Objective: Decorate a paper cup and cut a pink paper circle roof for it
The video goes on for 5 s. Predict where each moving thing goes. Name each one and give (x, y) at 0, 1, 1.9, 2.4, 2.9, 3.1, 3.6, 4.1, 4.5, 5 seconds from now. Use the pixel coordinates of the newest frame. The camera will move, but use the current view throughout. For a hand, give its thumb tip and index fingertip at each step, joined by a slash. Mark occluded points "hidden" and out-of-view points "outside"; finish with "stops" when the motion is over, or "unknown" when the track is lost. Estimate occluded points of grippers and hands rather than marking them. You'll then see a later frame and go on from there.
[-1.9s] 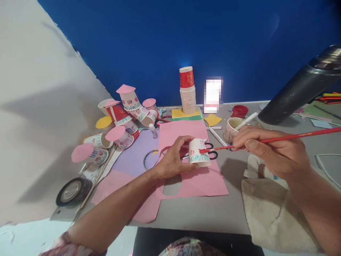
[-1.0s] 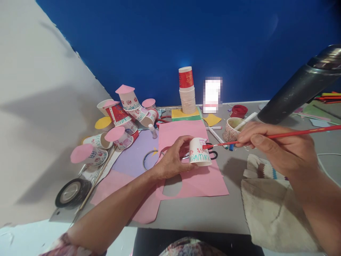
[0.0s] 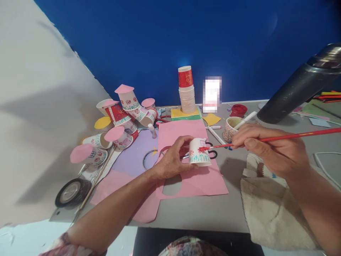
long red paintbrush: (272, 139) (276, 137) (277, 136) (277, 136) (276, 138) (275, 138) (278, 134) (281, 132) (279, 136) (279, 136)
left hand: (201, 169)/(195, 140) (200, 169)/(196, 141) (200, 170)/(196, 141) (199, 170)/(194, 142) (199, 170)/(195, 141) (200, 170)/(195, 141) (197, 166)/(193, 140) (194, 161)/(190, 137) (196, 164)/(191, 138) (196, 165)/(190, 138)
right hand: (245, 141)/(236, 147) (249, 139)/(240, 146) (250, 138)/(241, 146) (251, 138)/(242, 146) (249, 141)/(240, 147) (248, 141)/(239, 148) (253, 136)/(243, 142) (254, 134)/(244, 141) (252, 139)/(241, 144) (249, 139)/(241, 146)

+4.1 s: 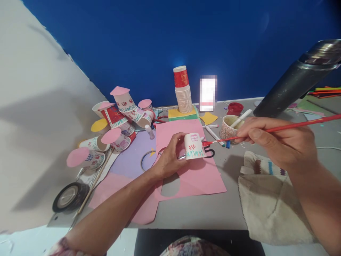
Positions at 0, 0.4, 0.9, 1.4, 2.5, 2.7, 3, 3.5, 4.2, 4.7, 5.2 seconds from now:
left hand: (192, 161)/(187, 136) (194, 164)/(188, 137) (194, 165)/(187, 138) (194, 166)/(188, 139) (194, 165)/(187, 138) (194, 165)/(187, 138) stops

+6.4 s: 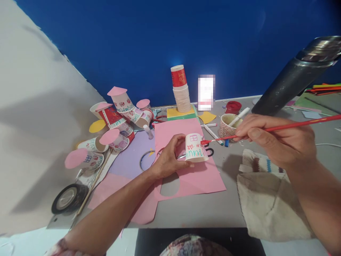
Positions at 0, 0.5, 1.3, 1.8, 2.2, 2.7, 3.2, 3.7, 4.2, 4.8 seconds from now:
white paper cup with drawn window and grass: (195, 147) (194, 147) (192, 147) (192, 145) (192, 145) (187, 141) (186, 143) (184, 140) stops
long red paintbrush: (273, 128) (270, 128) (291, 122) (317, 95) (312, 100) (321, 92) (269, 104) (271, 100) stops
left hand: (194, 167)/(186, 138) (195, 166)/(186, 138) (193, 163)/(187, 135) (193, 160)/(185, 136) (191, 160)/(183, 134) (187, 149)/(179, 132) (186, 152)/(178, 133) (185, 148)/(175, 132) stops
right hand: (248, 131)/(238, 139) (244, 131)/(235, 141) (253, 118)/(237, 120) (298, 89)/(274, 103) (279, 93)/(263, 97) (292, 85)/(274, 93) (248, 100)/(248, 102) (256, 103)/(256, 114) (217, 144)/(206, 137) (215, 144)/(212, 141)

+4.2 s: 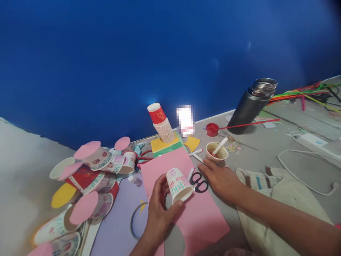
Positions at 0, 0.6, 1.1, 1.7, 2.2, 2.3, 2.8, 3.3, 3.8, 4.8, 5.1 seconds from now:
white paper cup with drawn window and grass: (179, 186) (179, 186) (175, 183) (187, 193) (189, 195) (186, 194) (174, 181) (162, 181) (164, 185) stops
white marker with teal end: (199, 159) (205, 170) (209, 179) (203, 171) (201, 173) (198, 172) (184, 158) (192, 158) (191, 167) stops
left hand: (182, 198)/(168, 175) (181, 198)/(168, 177) (180, 198)/(164, 174) (192, 209)/(177, 179) (191, 219)/(178, 177) (188, 216)/(177, 176) (176, 195)/(162, 173) (165, 194)/(153, 172) (166, 199)/(156, 176) stops
right hand: (210, 175)/(198, 167) (209, 176)/(204, 171) (206, 190)/(199, 180) (204, 221)/(190, 173) (201, 214)/(189, 176) (198, 214)/(186, 176) (183, 195)/(174, 161) (186, 159)/(181, 160) (183, 170)/(181, 175) (181, 172)/(181, 178) (183, 170)/(182, 174)

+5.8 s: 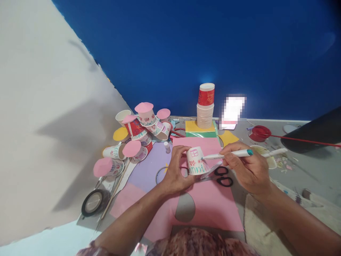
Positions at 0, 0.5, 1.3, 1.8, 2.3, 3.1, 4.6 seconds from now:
white marker with teal end: (229, 155) (225, 157) (224, 159) (226, 158) (226, 158) (237, 146) (223, 163)
left hand: (197, 173)/(192, 151) (197, 174)/(193, 151) (197, 173)/(193, 152) (199, 174)/(192, 151) (198, 175)/(192, 151) (200, 175)/(193, 150) (203, 178)/(196, 152)
right hand: (224, 153)/(220, 156) (221, 155)/(217, 160) (219, 158)/(216, 163) (222, 156)/(218, 161) (222, 156)/(219, 161) (235, 147)/(227, 145) (217, 162)/(216, 169)

